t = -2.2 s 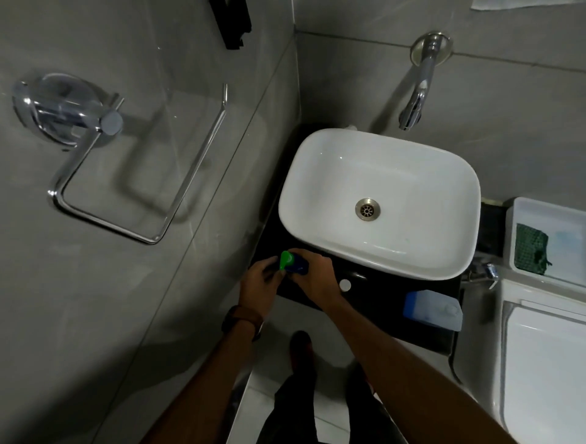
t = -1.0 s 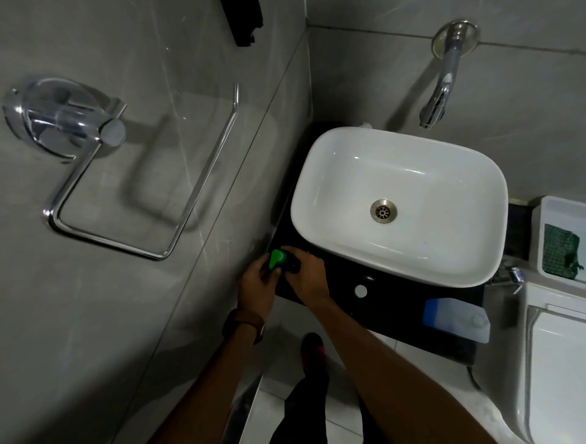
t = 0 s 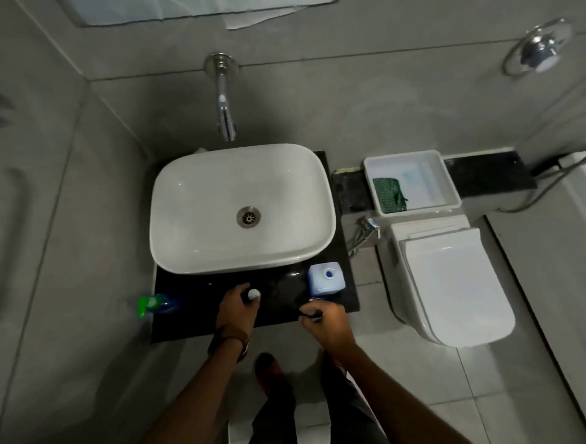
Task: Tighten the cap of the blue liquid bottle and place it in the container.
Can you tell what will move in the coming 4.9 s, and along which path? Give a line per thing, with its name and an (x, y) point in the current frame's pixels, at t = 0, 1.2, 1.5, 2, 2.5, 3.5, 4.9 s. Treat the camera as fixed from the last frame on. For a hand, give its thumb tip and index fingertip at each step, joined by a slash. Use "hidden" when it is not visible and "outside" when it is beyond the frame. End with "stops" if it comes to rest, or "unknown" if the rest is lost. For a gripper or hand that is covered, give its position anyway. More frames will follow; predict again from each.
translucent bottle of blue liquid: (326, 278) (323, 272) (324, 238) (311, 209) (298, 205) (306, 206) (323, 281)
small white bottle cap: (254, 295) (317, 247) (319, 211) (306, 148) (287, 127) (303, 133) (324, 274)
left hand: (258, 296)/(248, 285) (324, 251)/(321, 230) (325, 217)/(321, 187) (312, 157)/(314, 118) (293, 144)/(277, 95) (322, 152)/(306, 93) (312, 291)/(314, 275)
right hand: (303, 320)/(303, 312) (322, 291)/(329, 247) (319, 253)/(331, 202) (307, 226)/(320, 159) (291, 222)/(306, 147) (300, 226)/(315, 145) (320, 301)/(331, 264)

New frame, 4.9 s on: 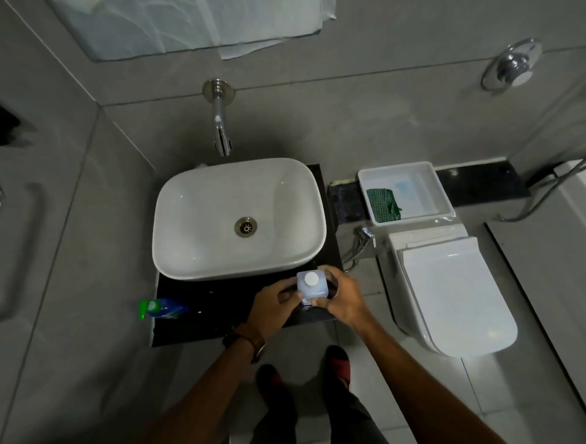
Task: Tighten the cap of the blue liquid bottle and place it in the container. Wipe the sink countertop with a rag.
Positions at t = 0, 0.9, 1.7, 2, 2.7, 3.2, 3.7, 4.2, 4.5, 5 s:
translucent bottle of blue liquid: (312, 287) (313, 290) (387, 227) (419, 193) (419, 180) stops
small white bottle cap: (311, 278) (313, 281) (406, 209) (438, 173) (431, 163) stops
green checkered rag: (384, 204) (384, 204) (384, 204) (384, 204) (384, 204) (384, 204) (381, 198) (378, 193) (357, 195) (333, 239)
left hand: (300, 295)/(302, 280) (299, 309)/(301, 284) (397, 232)/(393, 218) (427, 192)/(425, 185) (423, 177)/(418, 171) (413, 179)/(408, 170) (370, 201)/(364, 189) (368, 197)/(362, 186) (358, 211)/(353, 200) (306, 274)/(306, 263)
right hand: (309, 305)/(320, 271) (323, 307)/(323, 273) (407, 228)/(405, 207) (432, 194)/(434, 175) (427, 183)/(429, 169) (430, 187)/(434, 178) (378, 209)/(385, 196) (380, 195)/(382, 191) (367, 197)/(361, 190) (327, 246)/(328, 239)

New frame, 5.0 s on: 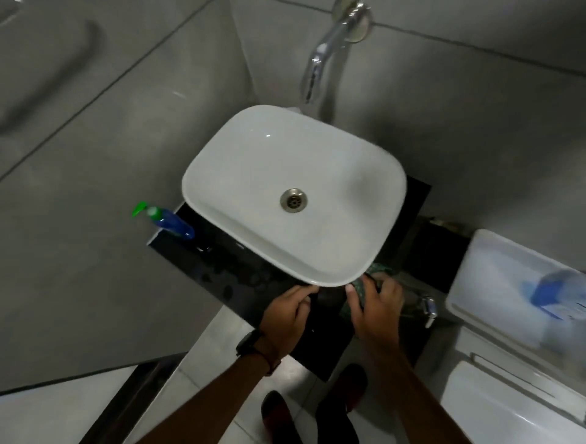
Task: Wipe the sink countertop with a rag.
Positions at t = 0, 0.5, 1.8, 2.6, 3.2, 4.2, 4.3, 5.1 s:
green checkered rag: (369, 283) (346, 295) (209, 253) (317, 299) (338, 299) (205, 258) (204, 257) (257, 284)
left hand: (304, 297)/(315, 286) (191, 277)/(176, 259) (179, 270)/(161, 254) (180, 271)/(162, 255) (180, 271)/(162, 255) (177, 273)/(162, 254) (175, 273)/(162, 254) (188, 277)/(170, 259)
right hand: (354, 286)/(364, 278) (310, 309)/(330, 287) (181, 271)/(188, 245) (293, 317)/(299, 287) (312, 316)/(319, 285) (185, 280)/(184, 257) (185, 280)/(182, 255) (240, 308)/(238, 276)

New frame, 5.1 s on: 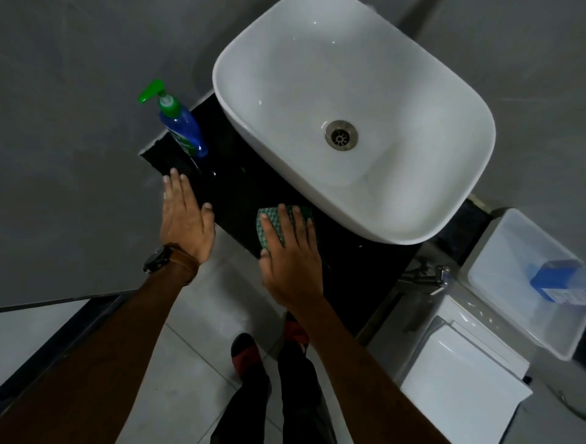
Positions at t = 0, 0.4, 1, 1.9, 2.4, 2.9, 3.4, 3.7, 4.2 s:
green checkered rag: (281, 227) (369, 270) (297, 244) (238, 175) (293, 239) (380, 281) (504, 283) (528, 274) (510, 258)
left hand: (205, 204)/(181, 177) (207, 204)/(183, 178) (206, 203)/(183, 179) (204, 203)/(180, 178) (239, 225)/(219, 200) (361, 289)/(351, 258) (480, 296)/(480, 267) (515, 280)/(512, 251) (518, 269)/(507, 247)
right hand: (269, 252)/(270, 214) (347, 290)/(358, 255) (277, 267)/(281, 232) (222, 194)/(227, 163) (283, 259)/(281, 234) (361, 303)/(365, 276) (493, 308)/(511, 278) (515, 288)/(543, 262) (515, 257)/(520, 250)

